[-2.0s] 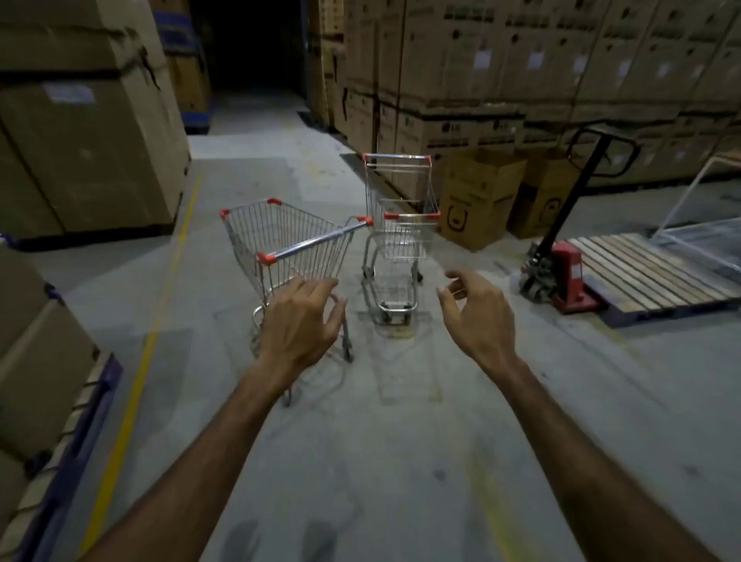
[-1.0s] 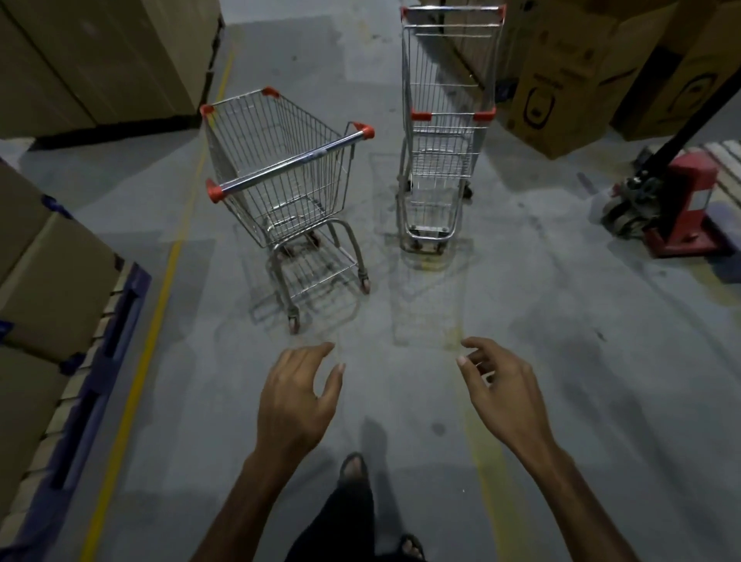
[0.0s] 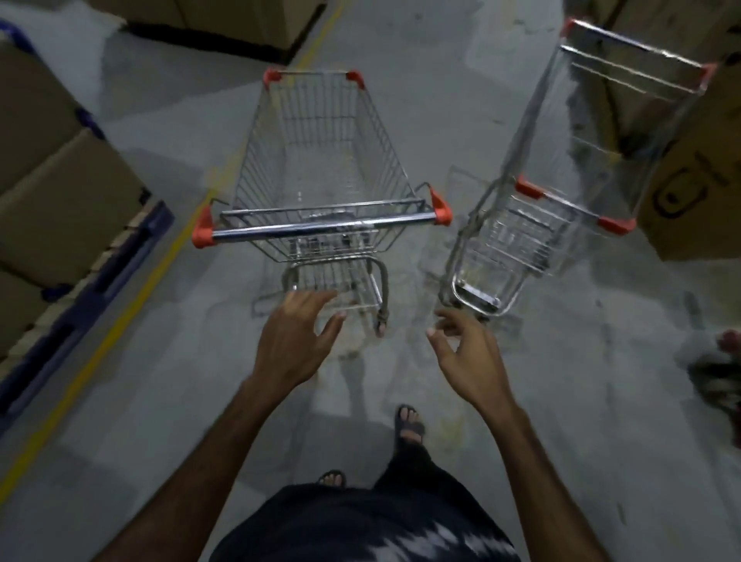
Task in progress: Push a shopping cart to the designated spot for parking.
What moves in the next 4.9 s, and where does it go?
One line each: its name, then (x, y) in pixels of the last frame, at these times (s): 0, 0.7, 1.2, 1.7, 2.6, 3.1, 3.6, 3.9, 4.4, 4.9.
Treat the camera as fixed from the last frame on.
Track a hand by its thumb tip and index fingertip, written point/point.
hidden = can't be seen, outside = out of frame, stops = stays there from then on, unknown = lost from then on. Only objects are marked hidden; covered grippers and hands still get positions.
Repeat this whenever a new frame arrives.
metal shopping cart with red corners: (324, 191) (322, 188) (320, 187) (274, 217) outside outside outside outside outside hidden
left hand: (339, 314)/(331, 298) (309, 221)/(280, 231) (298, 232)/(256, 247) (258, 287)/(213, 318) (37, 561)/outside outside outside outside outside unknown
right hand: (429, 329)/(434, 311) (363, 226)/(376, 224) (351, 229)/(389, 236) (311, 273)/(357, 265) (85, 468)/(129, 397) outside outside outside outside unknown

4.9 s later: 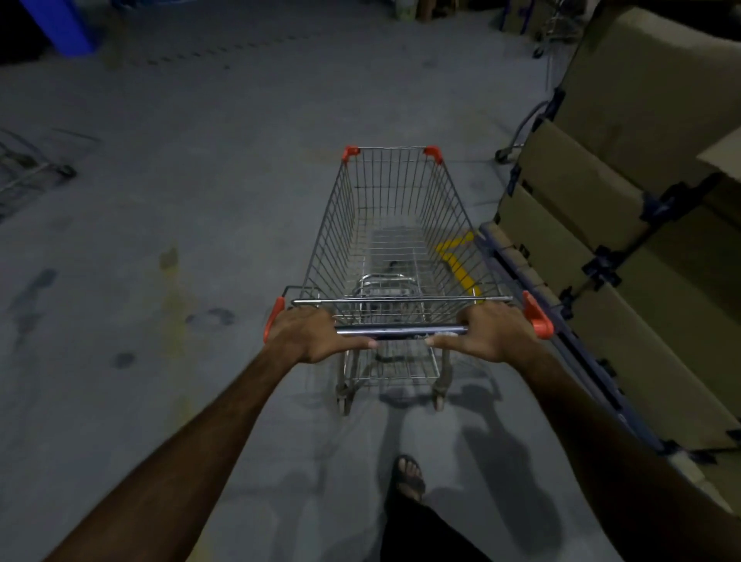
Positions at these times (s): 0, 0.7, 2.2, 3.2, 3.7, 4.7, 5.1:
metal shopping cart with red corners: (394, 264) (378, 137) (372, 14) outside outside outside outside
left hand: (379, 340)/(332, 337) (366, 179)/(332, 198) (366, 30)/(347, 53) outside/(352, 1) outside outside outside
right hand: (428, 340)/(471, 338) (397, 181)/(425, 190) (385, 38)/(401, 54) outside outside outside outside

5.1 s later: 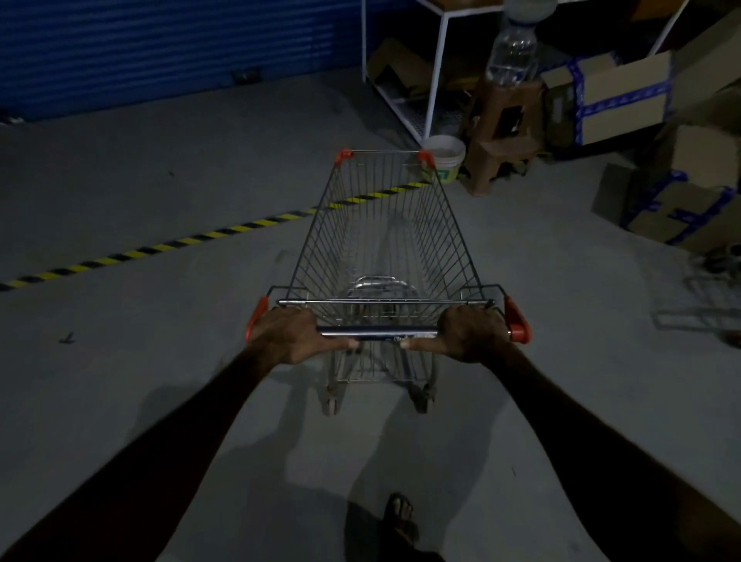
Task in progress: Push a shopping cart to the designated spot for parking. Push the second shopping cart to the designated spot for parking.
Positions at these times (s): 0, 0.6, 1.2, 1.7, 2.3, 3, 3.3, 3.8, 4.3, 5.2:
metal shopping cart with red corners: (382, 269) (385, 147) (391, 78) (396, 43) (383, 16) outside outside outside (389, 147) (389, 147)
left hand: (361, 339)/(321, 329) (373, 188)/(340, 198) (383, 107)/(357, 123) (386, 67)/(365, 82) (379, 35)/(356, 51) (371, 13)/(354, 29) (371, 8)/(356, 27) (369, 9)/(355, 24) (381, 20)/(381, 12) (474, 53)/(486, 49)
right hand: (409, 345)/(451, 332) (404, 196)/(440, 200) (407, 113)/(437, 119) (406, 68)/(414, 73) (393, 34)/(408, 47) (386, 15)/(402, 27) (386, 11)/(404, 19) (385, 10)/(404, 17) (401, 20)/(412, 22) (481, 66)/(489, 72)

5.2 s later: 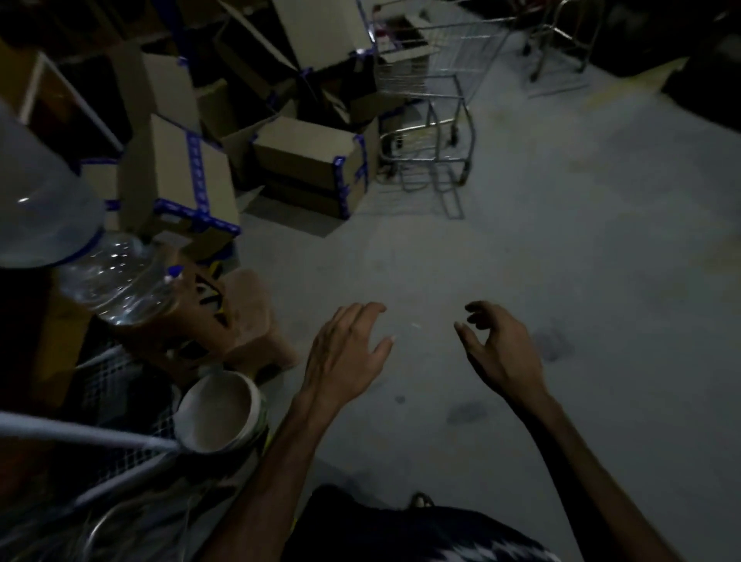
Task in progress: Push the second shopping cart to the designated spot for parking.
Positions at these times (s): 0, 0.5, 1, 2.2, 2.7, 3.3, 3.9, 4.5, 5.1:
metal shopping cart with labeled handle: (434, 81) (434, 81) (434, 81) (434, 81) (434, 81) (434, 81) (434, 81) (423, 74) (417, 80)
left hand: (390, 336)/(380, 309) (424, 249)/(420, 231) (460, 165)/(460, 152) (577, 54)/(575, 48) (625, 17)/(623, 14) outside outside outside outside
right hand: (457, 323)/(467, 309) (488, 252)/(498, 245) (525, 179)/(539, 177) (626, 55)/(633, 58) (662, 16)/(670, 19) outside outside outside outside

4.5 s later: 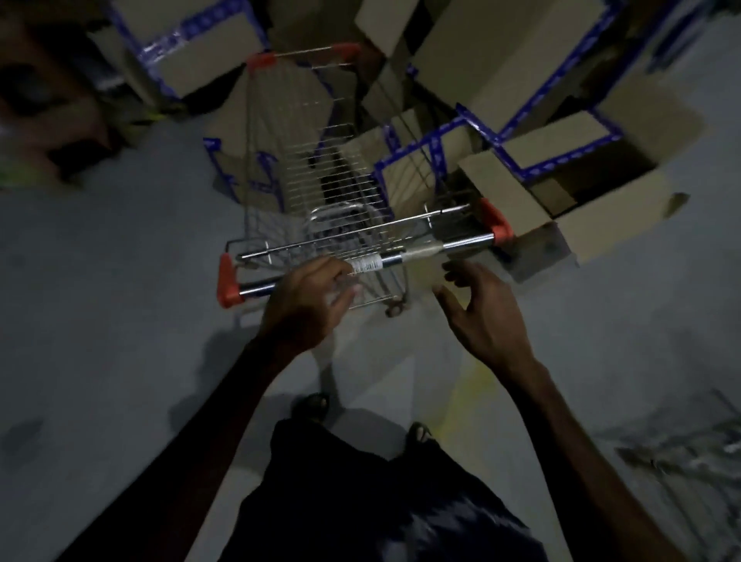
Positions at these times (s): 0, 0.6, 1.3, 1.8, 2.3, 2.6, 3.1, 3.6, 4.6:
metal shopping cart with labeled handle: (336, 191) (334, 189) (307, 226) (205, 278) (80, 361) (21, 391) outside outside outside
left hand: (354, 286)/(349, 276) (340, 280)/(307, 282) (291, 371)/(237, 400) (175, 478)/(126, 521) outside outside outside outside outside
right hand: (436, 287)/(445, 267) (397, 267)/(410, 249) (357, 366)/(408, 342) (242, 437)/(304, 381) outside/(140, 471) outside/(55, 492) outside outside outside

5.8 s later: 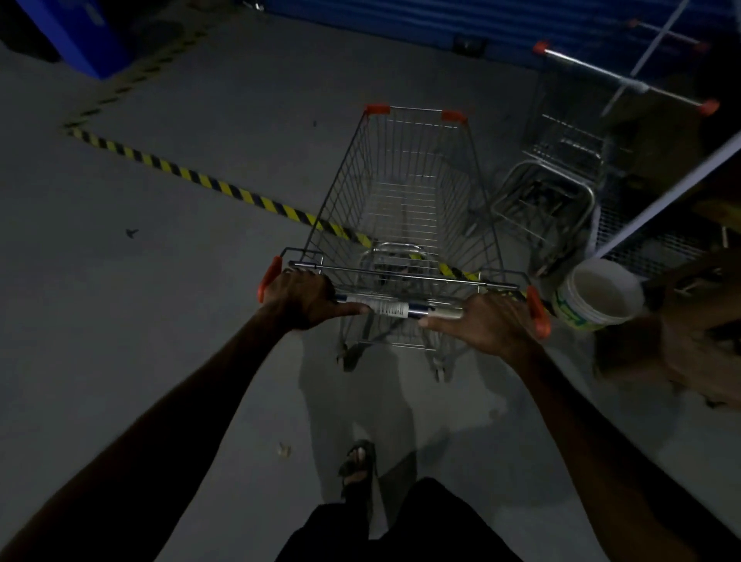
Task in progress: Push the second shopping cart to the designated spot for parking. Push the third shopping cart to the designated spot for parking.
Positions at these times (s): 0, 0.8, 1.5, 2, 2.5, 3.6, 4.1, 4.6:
metal shopping cart with labeled handle: (402, 234) (430, 73) (434, 8) outside (439, 1) (486, 18) hidden hidden
left hand: (369, 302)/(321, 313) (395, 126)/(369, 147) (403, 57)/(381, 80) (402, 37)/(373, 47) (415, 53)/(412, 47) (549, 150)/(559, 147) (521, 167)/(532, 169) (472, 199)/(482, 204)
right hand: (418, 322)/(464, 318) (431, 134)/(462, 155) (430, 65)/(459, 85) (431, 56)/(456, 82) (455, 63)/(466, 65) (571, 181)/(580, 198) (483, 197)/(481, 216) (397, 224)/(389, 245)

